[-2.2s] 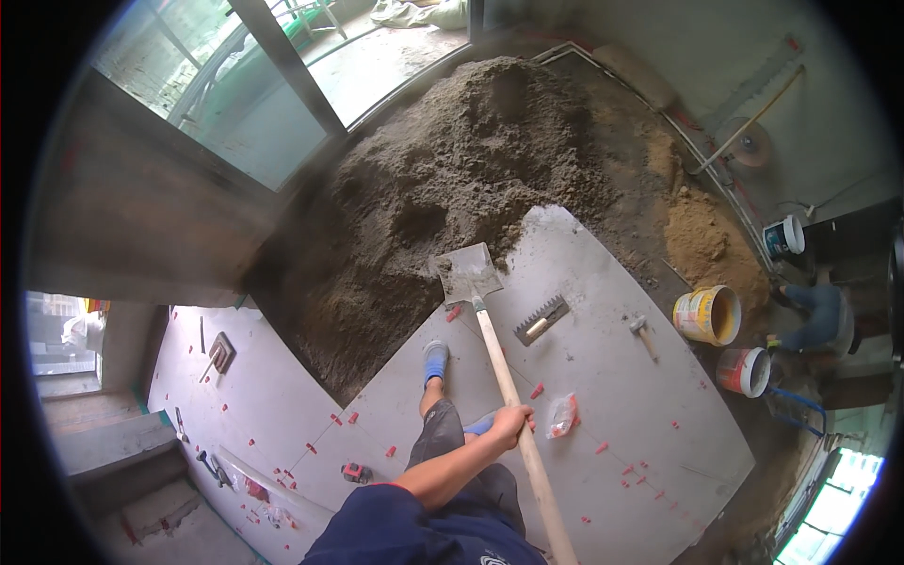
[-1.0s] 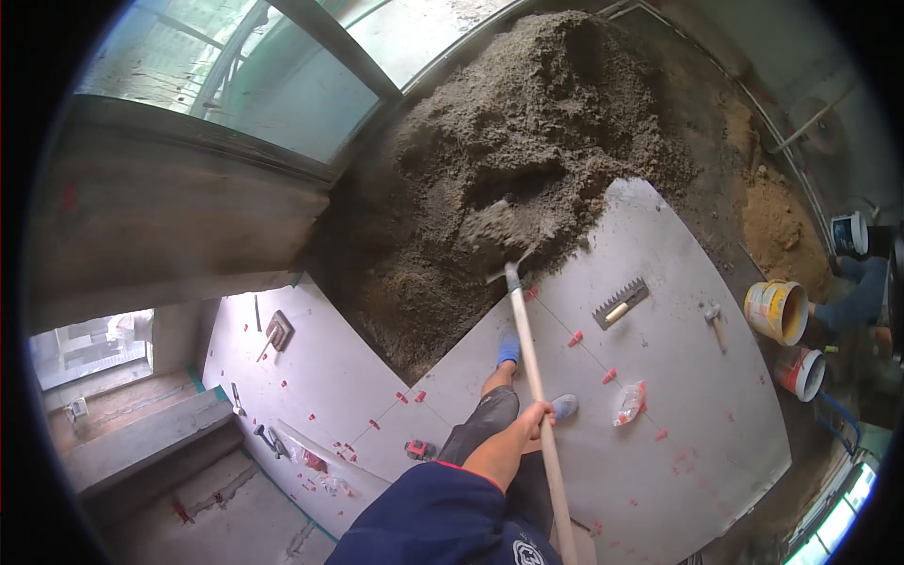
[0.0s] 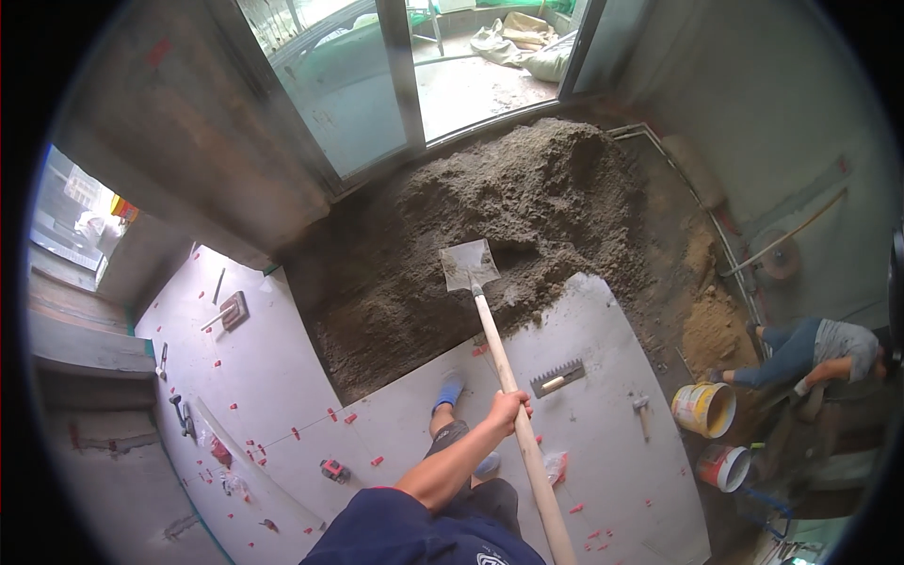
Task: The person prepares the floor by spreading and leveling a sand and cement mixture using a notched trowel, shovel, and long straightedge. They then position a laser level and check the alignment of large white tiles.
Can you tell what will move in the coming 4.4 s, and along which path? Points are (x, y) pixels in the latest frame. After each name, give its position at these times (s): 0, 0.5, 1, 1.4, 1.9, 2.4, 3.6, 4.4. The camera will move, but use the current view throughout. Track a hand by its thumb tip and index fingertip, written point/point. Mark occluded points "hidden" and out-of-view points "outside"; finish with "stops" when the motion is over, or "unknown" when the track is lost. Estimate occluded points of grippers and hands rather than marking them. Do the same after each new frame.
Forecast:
long wooden-handled shovel: (508, 381) (500, 279) (471, 332) (466, 376) (427, 394) (364, 362) (431, 263) (433, 339)
left hand: (526, 394)/(524, 397) (503, 283)/(502, 286) (485, 342)/(482, 343) (486, 424)/(485, 425) (472, 451)/(469, 452) (371, 361)/(368, 362) (455, 261)/(454, 265) (462, 385)/(459, 388)
right hand: outside (558, 430)/(559, 431) (491, 516)/(503, 510) (535, 553)/(546, 543) outside (485, 474)/(489, 474) (486, 376)/(501, 367) (507, 527)/(520, 511)

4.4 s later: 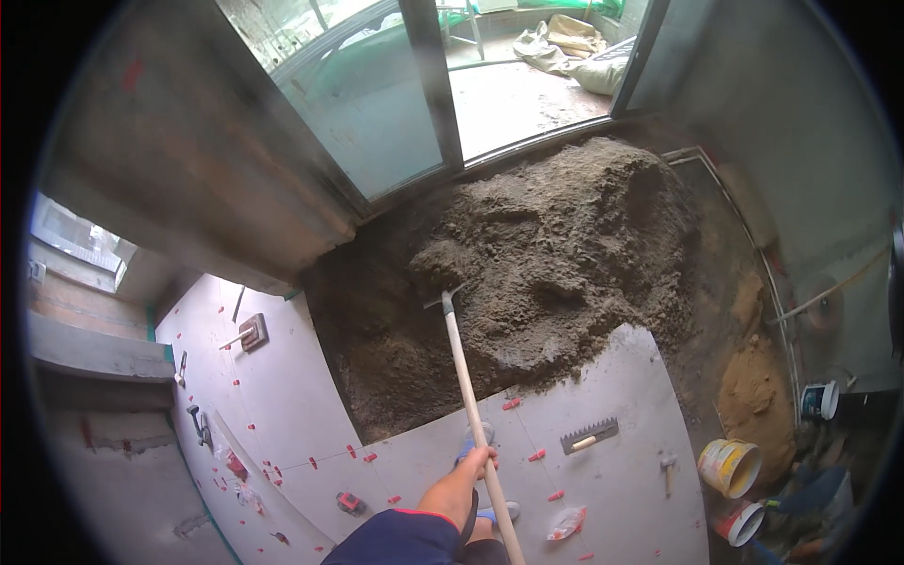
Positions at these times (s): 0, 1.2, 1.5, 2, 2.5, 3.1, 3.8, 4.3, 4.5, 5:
long wooden-handled shovel: (469, 398) (525, 462) (516, 403) (485, 418) (453, 464) (541, 508) (511, 443) (494, 483) (484, 496) (476, 524)
left hand: (496, 449)/(492, 451) (550, 487)/(549, 493) (510, 379)/(509, 382) (501, 438)/(497, 440) (476, 492)/(472, 497) (549, 532)/(547, 537) (514, 431)/(512, 430) (512, 519)/(508, 519) (509, 529)/(505, 531) (500, 535)/(494, 540)

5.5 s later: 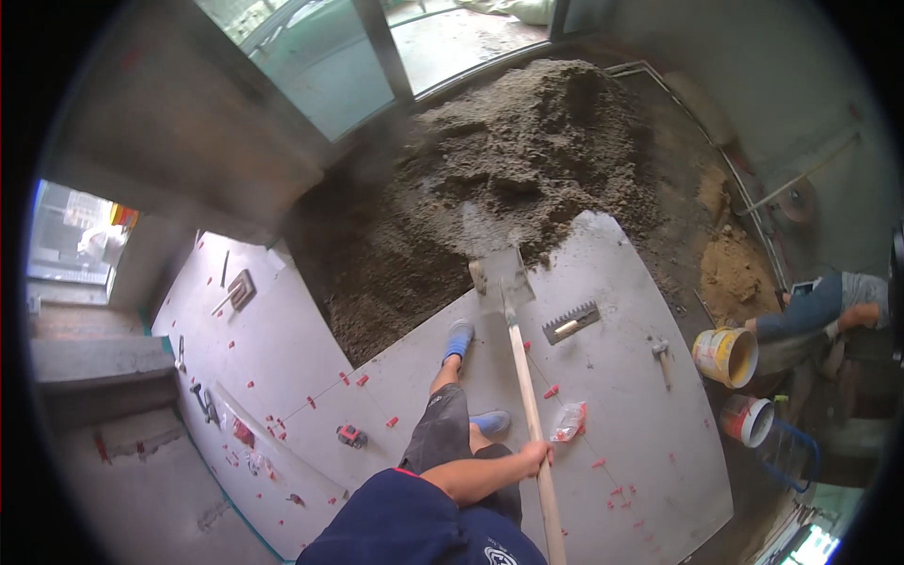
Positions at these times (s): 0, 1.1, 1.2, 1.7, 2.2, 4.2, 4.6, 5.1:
long wooden-handled shovel: (528, 395) (506, 385) (504, 391) (506, 391) (511, 361) (417, 375) (527, 345) (493, 329)
left hand: (554, 444)/(550, 450) (525, 403)/(515, 405) (521, 407)/(512, 411) (528, 422)/(520, 427) (530, 407)/(527, 410) (446, 390)/(443, 392) (558, 394)/(557, 398) (500, 318)/(498, 319)
right hand: outside outside outside outside outside (565, 550)/(572, 541) outside (533, 511)/(546, 504)

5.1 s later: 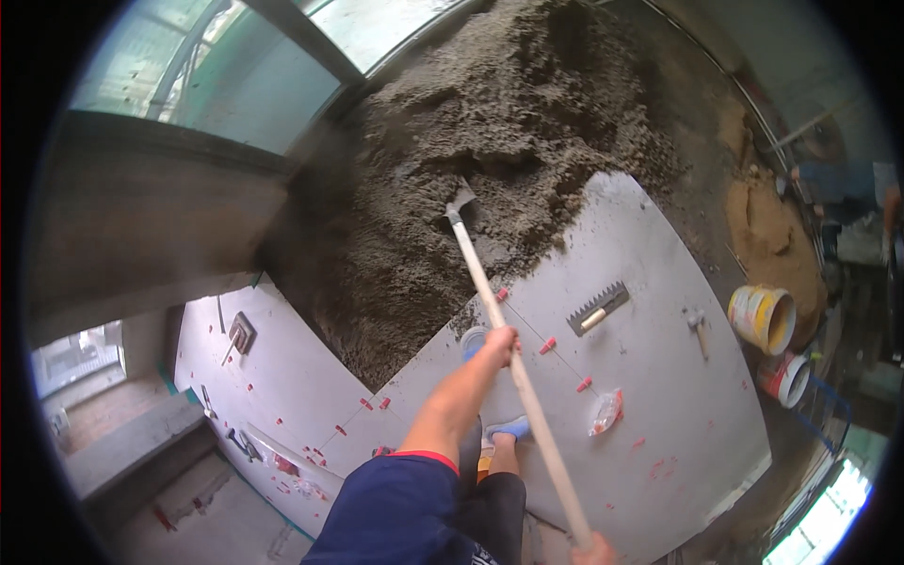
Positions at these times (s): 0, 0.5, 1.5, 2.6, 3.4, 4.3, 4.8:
long wooden-handled shovel: (513, 356) (475, 361) (539, 376) (481, 355) (438, 372) (498, 320) (468, 335)
left hand: (520, 332)/(518, 334) (495, 376)/(492, 378) (568, 399)/(565, 405) (494, 370)/(491, 375) (464, 397)/(460, 406) (495, 285)/(492, 289) (490, 356)/(487, 360)
right hand: (573, 550)/(585, 538) (549, 554)/(560, 542) outside (510, 541)/(523, 532) (563, 555)/(577, 545) (541, 507)/(546, 502) (526, 534)/(538, 520)

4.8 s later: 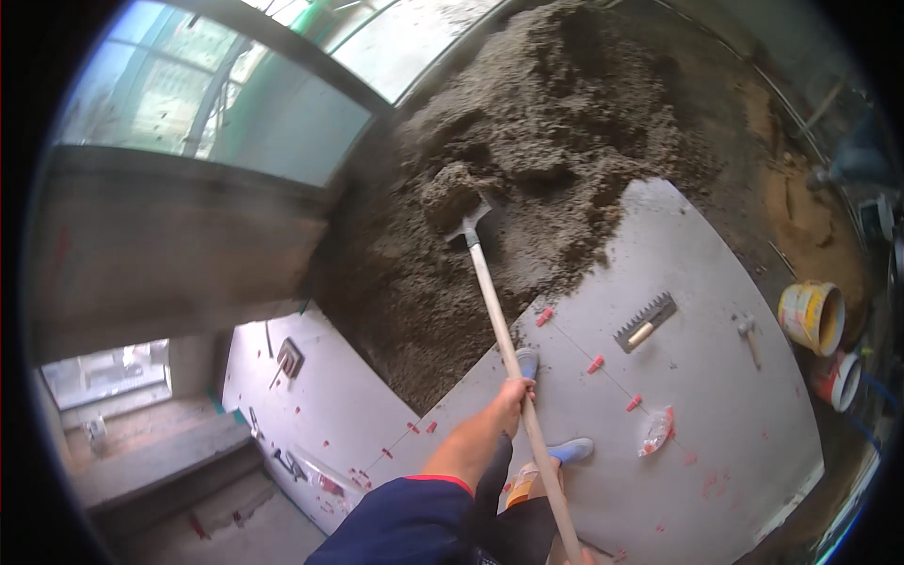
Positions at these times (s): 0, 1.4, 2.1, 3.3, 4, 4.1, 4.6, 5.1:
long wooden-handled shovel: (510, 360) (527, 367) (523, 357) (539, 459) (582, 488) (572, 492) (571, 516) (600, 502)
left hand: (532, 380)/(530, 384) (583, 457)/(578, 457) (578, 463)/(567, 459) (561, 464)/(553, 459) (604, 498)/(602, 502) (598, 493)/(597, 497) (602, 506)/(602, 508) (644, 495)/(644, 494)
right hand: (565, 560)/(579, 546) outside outside outside outside outside unknown

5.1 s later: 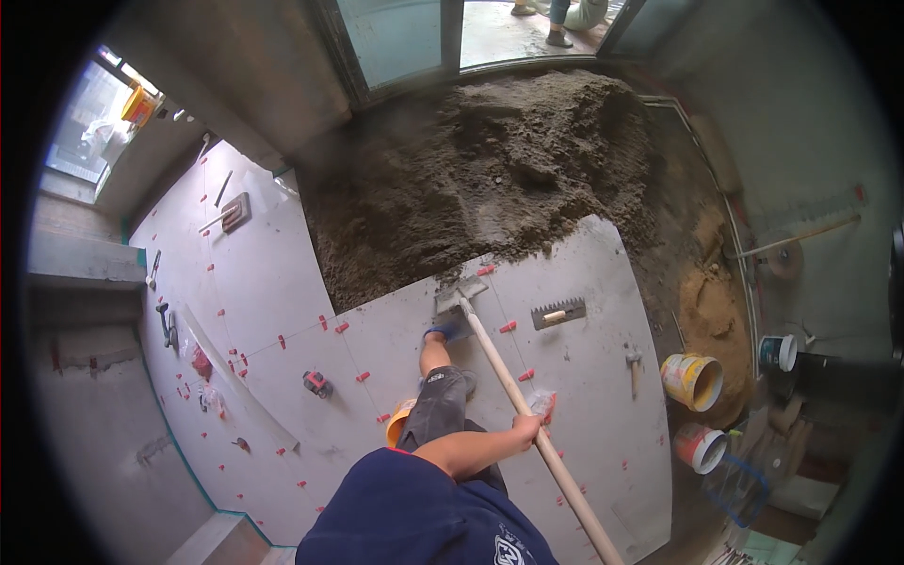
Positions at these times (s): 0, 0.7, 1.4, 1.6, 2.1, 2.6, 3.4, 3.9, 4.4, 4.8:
long wooden-handled shovel: (517, 398) (488, 360) (404, 356) (391, 351) (395, 361) (419, 344) (379, 284) (369, 329) (379, 362) (406, 361)
left hand: (544, 420)/(543, 421) (501, 353)/(499, 356) (421, 355)/(404, 354) (416, 363)/(400, 361) (427, 373)/(411, 373) (462, 360)/(464, 365) (392, 274)/(383, 274) (399, 340)/(399, 345) (411, 364)/(411, 366) (438, 359)/(441, 363)
right hand: outside (645, 560)/(654, 553) outside outside outside outside (513, 536)/(527, 524) outside/(555, 563) outside outside/(657, 563)

